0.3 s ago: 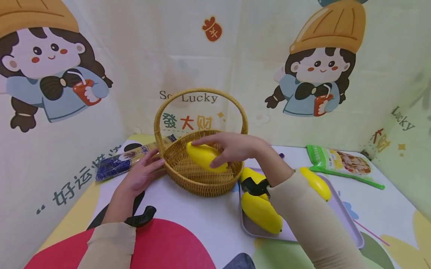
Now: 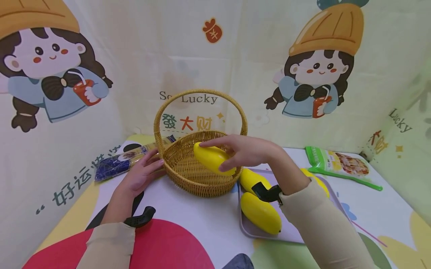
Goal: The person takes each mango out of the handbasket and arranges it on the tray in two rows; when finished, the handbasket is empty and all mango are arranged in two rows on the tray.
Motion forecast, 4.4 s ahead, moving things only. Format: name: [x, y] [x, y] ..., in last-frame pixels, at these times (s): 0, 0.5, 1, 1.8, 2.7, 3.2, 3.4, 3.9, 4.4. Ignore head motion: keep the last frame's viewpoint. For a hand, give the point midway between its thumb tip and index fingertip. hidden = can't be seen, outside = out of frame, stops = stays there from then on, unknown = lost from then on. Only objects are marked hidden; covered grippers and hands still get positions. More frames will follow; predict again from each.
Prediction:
yellow mango: [215, 159] [237, 167] [261, 172] [298, 186] [326, 214] [329, 221] [329, 220] [333, 221] [333, 223]
right hand: [208, 159] [233, 167] [257, 173] [295, 188] [322, 217] [324, 222] stops

